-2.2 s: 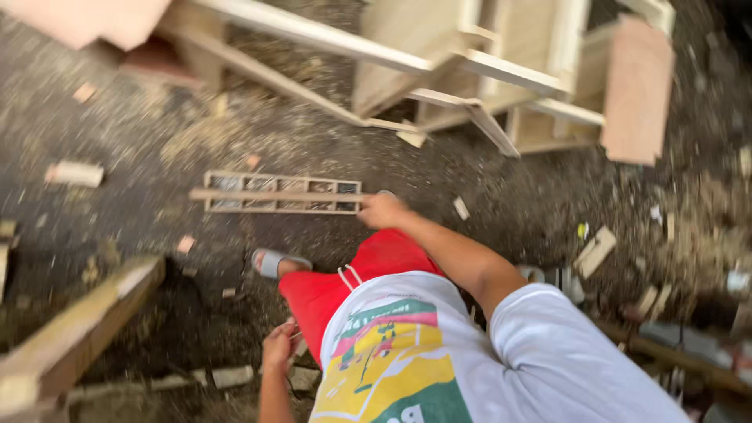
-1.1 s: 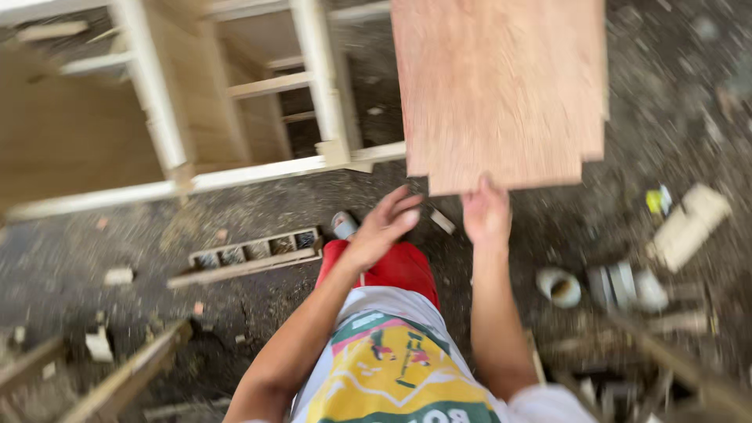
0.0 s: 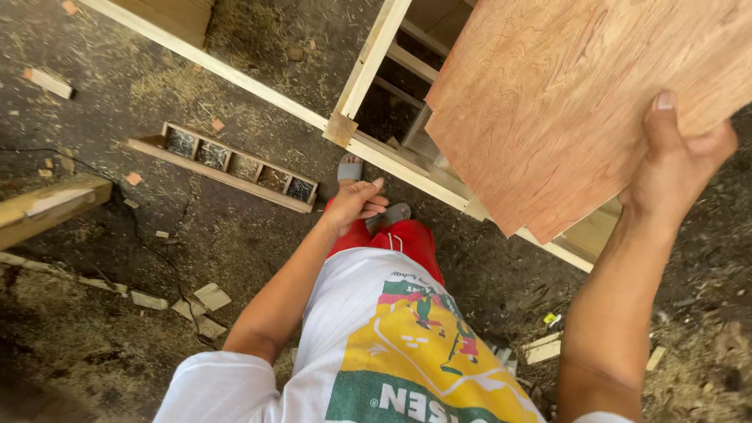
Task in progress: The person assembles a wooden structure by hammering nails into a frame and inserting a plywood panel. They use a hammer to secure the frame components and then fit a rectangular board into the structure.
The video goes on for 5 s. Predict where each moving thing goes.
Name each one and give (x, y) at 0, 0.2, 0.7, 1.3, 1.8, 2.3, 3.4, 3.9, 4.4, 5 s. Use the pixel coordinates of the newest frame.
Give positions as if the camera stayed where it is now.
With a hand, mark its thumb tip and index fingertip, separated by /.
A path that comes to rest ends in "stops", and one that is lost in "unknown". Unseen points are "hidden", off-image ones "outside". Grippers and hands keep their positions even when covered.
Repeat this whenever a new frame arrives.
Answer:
notched plywood panel: (576, 88) (550, 80) (494, 76) (485, 65) (471, 86) (469, 93) (449, 84) (448, 91) (452, 87) (448, 92)
left hand: (378, 183)/(380, 196) (374, 181)/(374, 193) (376, 157)/(382, 165) (399, 130)/(397, 137) (393, 142)/(387, 149) (383, 167)/(374, 166) (367, 135)/(358, 129) (372, 140)/(367, 129) (372, 144)/(372, 132) (375, 139)/(365, 129)
right hand: (658, 95)/(687, 76) (599, 94)/(633, 85) (509, 116)/(505, 101) (539, 92)/(541, 79) (528, 94)/(530, 84) (518, 90)/(524, 92) (532, 87)/(540, 73) (523, 81)/(548, 72) (517, 103)/(543, 72) (524, 100)/(557, 74)

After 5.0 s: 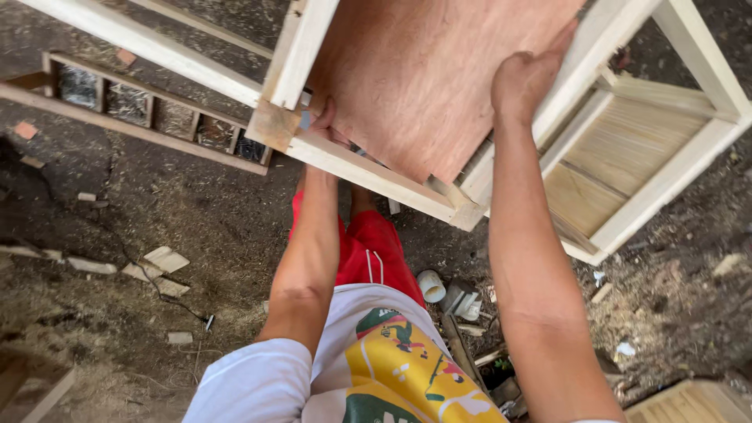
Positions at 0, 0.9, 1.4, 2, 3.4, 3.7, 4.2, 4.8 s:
notched plywood panel: (429, 68) (423, 66) (429, 63) (427, 66) (427, 85) (381, 140) (220, 263) (420, 305)
left hand: (331, 100)/(317, 81) (322, 92)/(320, 75) (319, 96)/(318, 81) (317, 91)/(319, 78) (309, 147)/(322, 139) (270, 202)/(285, 196) (140, 333)/(141, 342) (200, 324)/(89, 342)
right hand: (528, 58)/(577, 22) (422, 162)/(444, 136) (428, 172)/(440, 144) (442, 154)/(447, 125) (478, 162)/(487, 141) (463, 163)/(475, 140) (372, 234)/(371, 219) (560, 371)/(562, 305)

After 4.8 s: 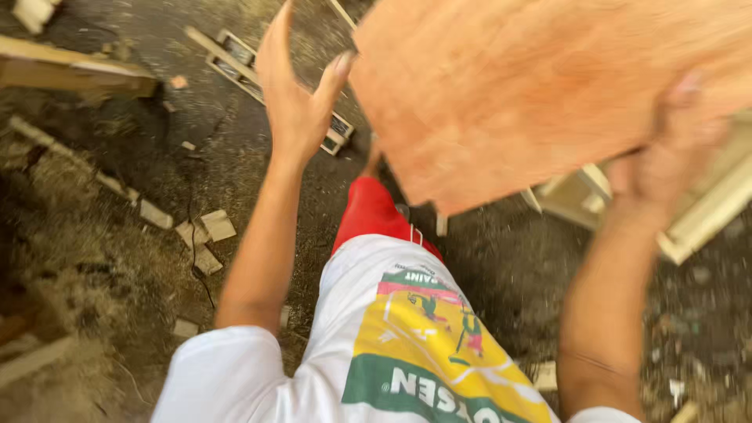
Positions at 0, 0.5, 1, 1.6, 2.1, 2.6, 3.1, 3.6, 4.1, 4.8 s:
notched plywood panel: (535, 82) (382, 160) (396, 133) (383, 134) (401, 122) (418, 113) (487, 46) (539, 7) (531, 12) (513, 11)
left hand: (344, 59)/(284, 5) (299, 206)/(307, 205) (329, 172)/(336, 177) (310, 171)/(311, 180) (329, 166)/(334, 162) (353, 163)/(366, 159) (427, 116)/(432, 111) (466, 62)/(469, 56) (459, 66)/(458, 71) (459, 79)/(448, 109)
right hand: (696, 70)/(687, 47) (427, 190)/(421, 186) (447, 127)/(440, 126) (430, 152)/(426, 158) (446, 132)/(439, 133) (470, 108)/(461, 113) (496, 156)/(487, 155) (490, 101)/(484, 101) outside (527, 11)/outside

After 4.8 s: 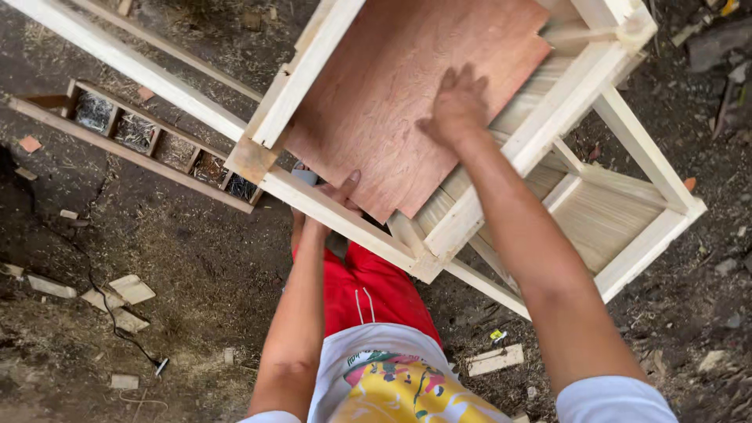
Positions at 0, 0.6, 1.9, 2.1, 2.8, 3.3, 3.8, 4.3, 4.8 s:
notched plywood panel: (411, 94) (400, 93) (416, 102) (415, 103) (412, 97) (419, 91) (372, 149) stops
left hand: (356, 181)/(350, 204) (380, 179)/(381, 125) (403, 151)/(395, 97) (389, 153)/(383, 101) (354, 162)/(349, 114) (362, 157)/(351, 90) (324, 211)/(318, 184) (166, 338)/(166, 343) outside
right hand: (417, 126)/(454, 66) (404, 129)/(445, 78) (438, 42)/(484, 28) (434, 49)/(479, 37) (367, 28)/outside outside unknown

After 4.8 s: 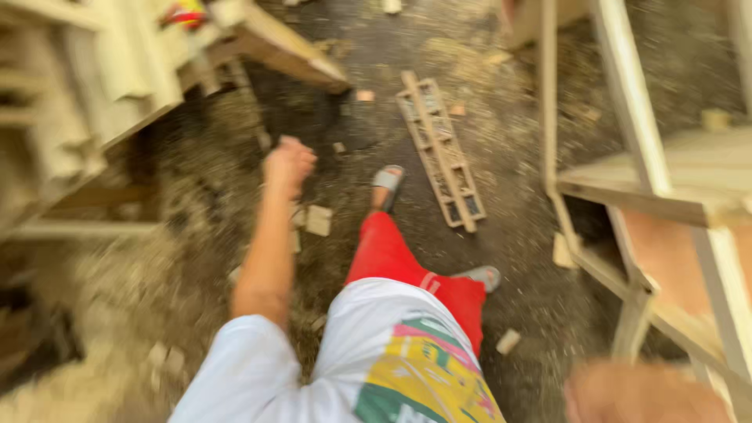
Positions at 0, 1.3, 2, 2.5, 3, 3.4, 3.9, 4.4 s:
wooden nail caddy with compartments: (441, 153) (441, 153) (441, 160) (427, 150) (528, 110) (748, 17) outside outside
black claw hammer: hidden (412, 170) (436, 312) (449, 389) (489, 389) (513, 406) outside outside
left hand: (283, 142)/(296, 142) (368, 220)/(371, 214) (455, 172)/(453, 173) (430, 193)/(426, 179) (545, 110)/(546, 102) outside outside outside
right hand: (673, 383)/(611, 318) (408, 156)/(407, 165) (409, 344)/(401, 356) (455, 359)/(446, 369) (501, 364)/(491, 375) (533, 382)/(512, 391) outside outside

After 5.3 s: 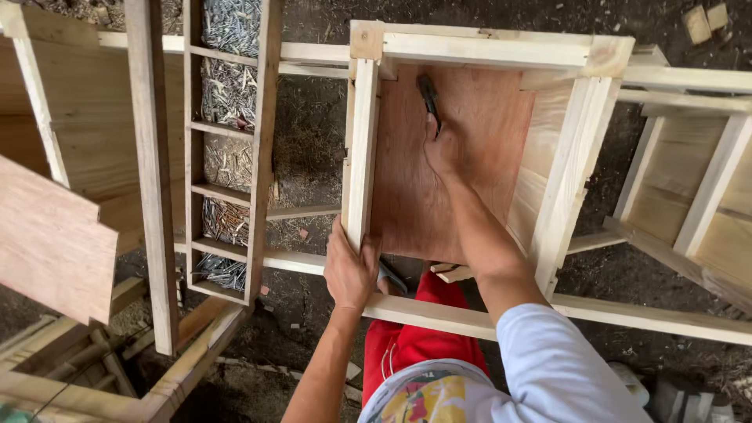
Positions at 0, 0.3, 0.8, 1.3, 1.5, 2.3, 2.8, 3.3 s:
black claw hammer: (434, 118) (463, 146) (484, 190) (493, 197) (504, 175) (462, 222) (443, 243) (443, 238)
left hand: (368, 239)/(336, 216) (366, 237)/(335, 213) (440, 196)/(442, 161) (455, 165)/(475, 127) (452, 168)/(475, 129) (457, 169)/(479, 126) (446, 197)/(470, 132) (446, 194)/(471, 132)
right hand: (430, 114)/(431, 139) (458, 132)/(455, 151) (499, 159)/(483, 176) (510, 170)/(503, 174) (515, 155)/(505, 165) (476, 198)/(456, 210) (468, 234)/(451, 229) (465, 229)/(450, 227)

